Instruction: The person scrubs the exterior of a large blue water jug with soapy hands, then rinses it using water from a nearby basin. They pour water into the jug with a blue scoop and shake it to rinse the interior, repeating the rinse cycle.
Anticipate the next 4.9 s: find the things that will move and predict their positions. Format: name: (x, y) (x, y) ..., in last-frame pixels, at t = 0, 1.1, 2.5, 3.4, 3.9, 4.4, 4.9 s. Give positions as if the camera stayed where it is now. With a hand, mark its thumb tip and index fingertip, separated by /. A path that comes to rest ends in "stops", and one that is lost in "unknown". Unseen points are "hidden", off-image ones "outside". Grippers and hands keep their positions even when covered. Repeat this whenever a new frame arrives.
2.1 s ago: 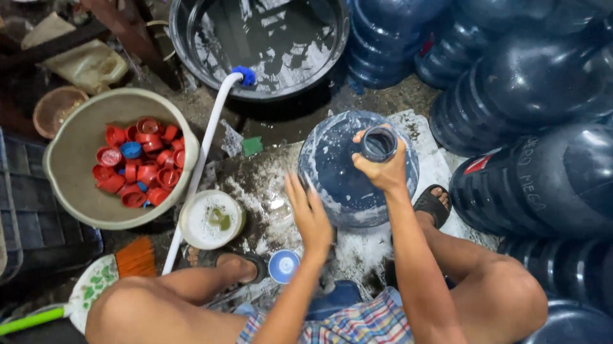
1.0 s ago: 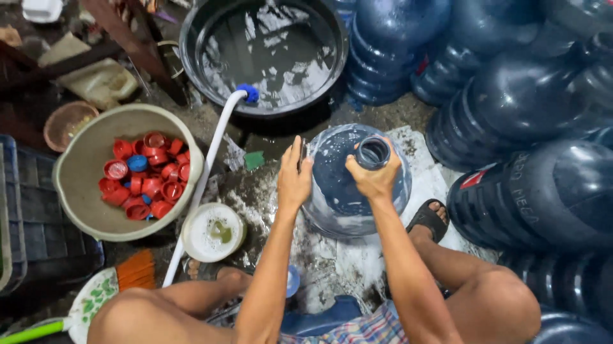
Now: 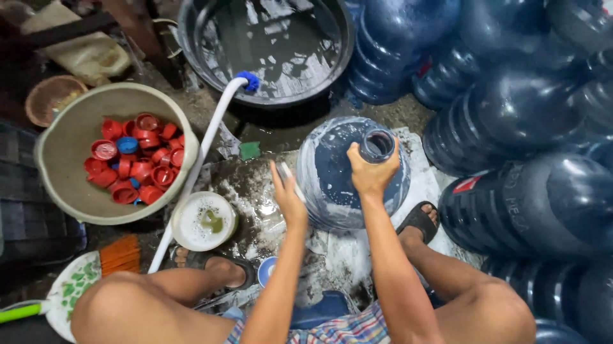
small hand scrub brush: (290, 182) (299, 177) (303, 144) (296, 188) (299, 172) stops
left hand: (295, 175)/(273, 157) (314, 180)/(288, 160) (311, 150)/(296, 123) (300, 181)/(276, 166) (295, 165)/(288, 148) stops
right hand: (354, 146)/(374, 137) (350, 146)/(364, 134) (348, 151)/(370, 143) (347, 147)/(370, 144) (359, 143)/(388, 142) (353, 158)/(363, 138) (355, 145)/(373, 139)

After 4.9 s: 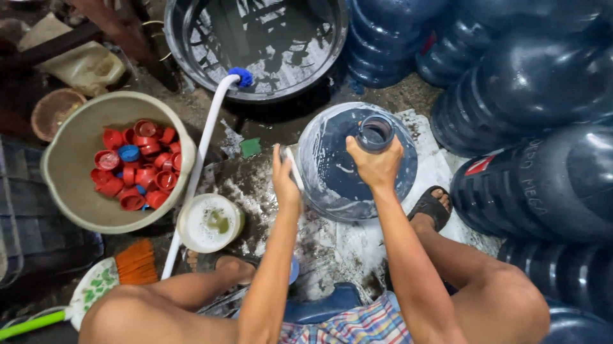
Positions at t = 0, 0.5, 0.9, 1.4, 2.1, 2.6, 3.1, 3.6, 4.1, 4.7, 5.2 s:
small hand scrub brush: (292, 167) (294, 179) (300, 185) (304, 174) (314, 127) (302, 125) (292, 173) (288, 156) (288, 167) (298, 139) (312, 129)
left hand: (293, 163)/(278, 143) (292, 172)/(273, 158) (295, 178)/(274, 164) (313, 173)/(290, 152) (321, 136)/(310, 105) (314, 133)/(297, 105) (303, 172)/(278, 149) (291, 152)/(276, 130) (296, 170)/(271, 150) (307, 143)/(292, 118) (320, 137)/(309, 108)
right hand: (349, 139)/(369, 132) (349, 141)/(372, 136) (348, 143)/(371, 136) (346, 139)/(372, 131) (345, 139)/(372, 131) (344, 140)/(371, 132) (348, 148)/(360, 126) (347, 127)/(367, 114) (344, 129)/(362, 123) (347, 126)/(367, 121) (345, 133)/(355, 127)

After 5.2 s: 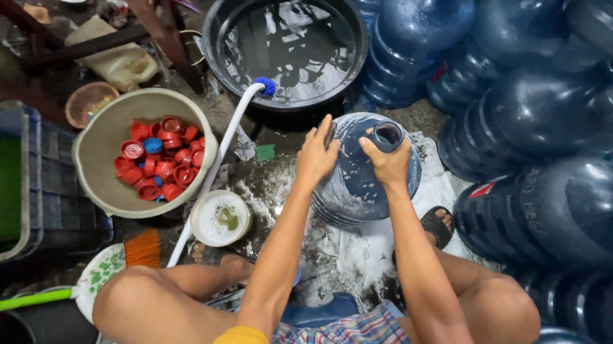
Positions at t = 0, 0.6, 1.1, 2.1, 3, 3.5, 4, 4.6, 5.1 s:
large blue water jug with red label: (364, 168) (365, 174) (364, 169) (389, 136) (389, 129) (385, 124) (378, 130) (376, 139) (388, 138)
small hand scrub brush: (329, 135) (304, 178) (304, 168) (282, 224) stops
light blue plastic scoop: (296, 273) (296, 273) (296, 273) (296, 273) (304, 75) (304, 85) (356, 41) (410, 30) (427, 46)
left hand: (337, 142)/(329, 116) (313, 176)/(292, 155) (310, 168)/(291, 147) (257, 164)/(256, 168) (278, 94)/(268, 73) (296, 96)/(277, 92) (349, 72)/(346, 69) (394, 61)/(394, 47) (390, 65)/(388, 42)
right hand: (361, 139)/(371, 135) (363, 138)/(382, 135) (362, 140)/(382, 135) (385, 113)/(409, 100) (374, 103)/(400, 85) (366, 110)/(389, 88) (361, 92)/(381, 81) (358, 104)/(374, 94) (380, 116)/(402, 102)

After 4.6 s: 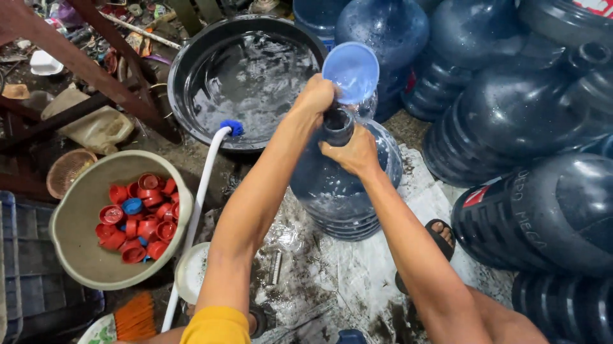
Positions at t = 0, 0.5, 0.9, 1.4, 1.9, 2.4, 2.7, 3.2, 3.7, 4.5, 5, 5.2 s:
large blue water jug with red label: (347, 177) (358, 174) (358, 172) (358, 166) (354, 143) (350, 154) (344, 196) (343, 211) (356, 190) (349, 172) (344, 190) (348, 197)
light blue plastic scoop: (351, 73) (368, 87) (357, 78) (301, 93) (265, 126) (293, 80) (332, 88) (352, 100) (311, 100) (273, 113) (321, 78) (347, 89)
left hand: (350, 96)/(349, 81) (346, 101)/(340, 77) (359, 97)/(342, 72) (298, 113)/(278, 89) (267, 134)/(244, 121) (299, 103)/(299, 98) (336, 106)/(315, 83) (338, 121)/(321, 82) (306, 119)/(280, 90) (267, 127)/(266, 127) (336, 96)/(336, 91) (343, 106)/(329, 79)
right hand: (320, 146)/(337, 130) (345, 153)/(366, 135) (336, 164)/(368, 128) (345, 135)/(366, 123) (332, 109)/(352, 100) (334, 110)/(358, 102) (336, 137)/(347, 122) (339, 152)/(375, 123) (355, 133)/(370, 122) (342, 126)/(359, 114) (326, 145)/(348, 116) (332, 150)/(357, 126)

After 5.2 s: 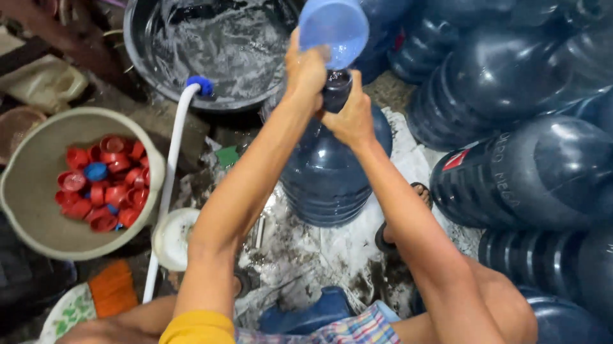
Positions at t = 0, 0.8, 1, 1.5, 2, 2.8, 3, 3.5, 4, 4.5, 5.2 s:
large blue water jug with red label: (330, 155) (342, 125) (358, 124) (358, 145) (350, 155) (342, 181) (340, 180) (336, 195) (338, 204) (342, 172) (316, 143)
light blue plastic scoop: (333, 32) (237, 79) (233, 83) (250, 78) (257, 146) (237, 201) (236, 204) (233, 175) (237, 181) (251, 134) (328, 37)
left hand: (327, 54)/(312, 22) (234, 88)/(216, 71) (238, 88)/(215, 73) (256, 94)/(256, 90) (252, 158)/(239, 141) (250, 206)/(254, 202) (249, 212)/(253, 206) (239, 179)/(231, 176) (247, 191)/(250, 193) (260, 156)/(261, 141) (303, 72)/(299, 7)
right hand: (315, 104)/(341, 78) (348, 50)/(363, 46) (393, 46)/(407, 46) (439, 82)/(448, 111) (432, 90)/(434, 110) (465, 159)/(467, 147) (438, 145)/(437, 146) (435, 171)/(439, 160) (423, 163)/(429, 164) (384, 103)/(404, 82) (311, 91)/(319, 68)

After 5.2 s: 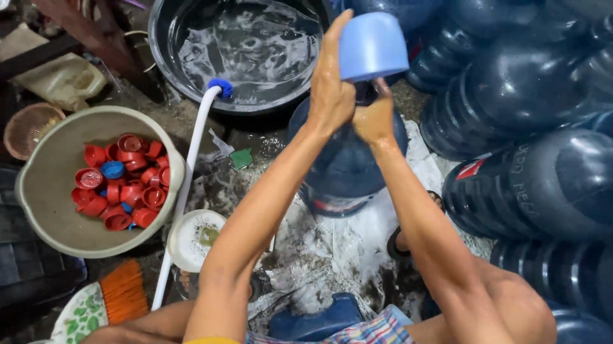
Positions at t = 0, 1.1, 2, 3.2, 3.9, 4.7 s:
large blue water jug with red label: (347, 148) (359, 101) (350, 128) (353, 137) (358, 142) (376, 146)
light blue plastic scoop: (372, 46) (312, 6) outside (247, 204) (296, 256) (307, 262)
left hand: (342, 78)/(347, 16) (286, 38)/(284, 32) (325, 23)/outside (257, 208)/(255, 212) (284, 249)/(281, 245) (216, 166)/(193, 146)
right hand: (345, 98)/(354, 75) (341, 22)/(358, 10) (331, 64)/(348, 37) (350, 69)/(373, 56) (352, 72)/(371, 60) (400, 84)/(415, 75)

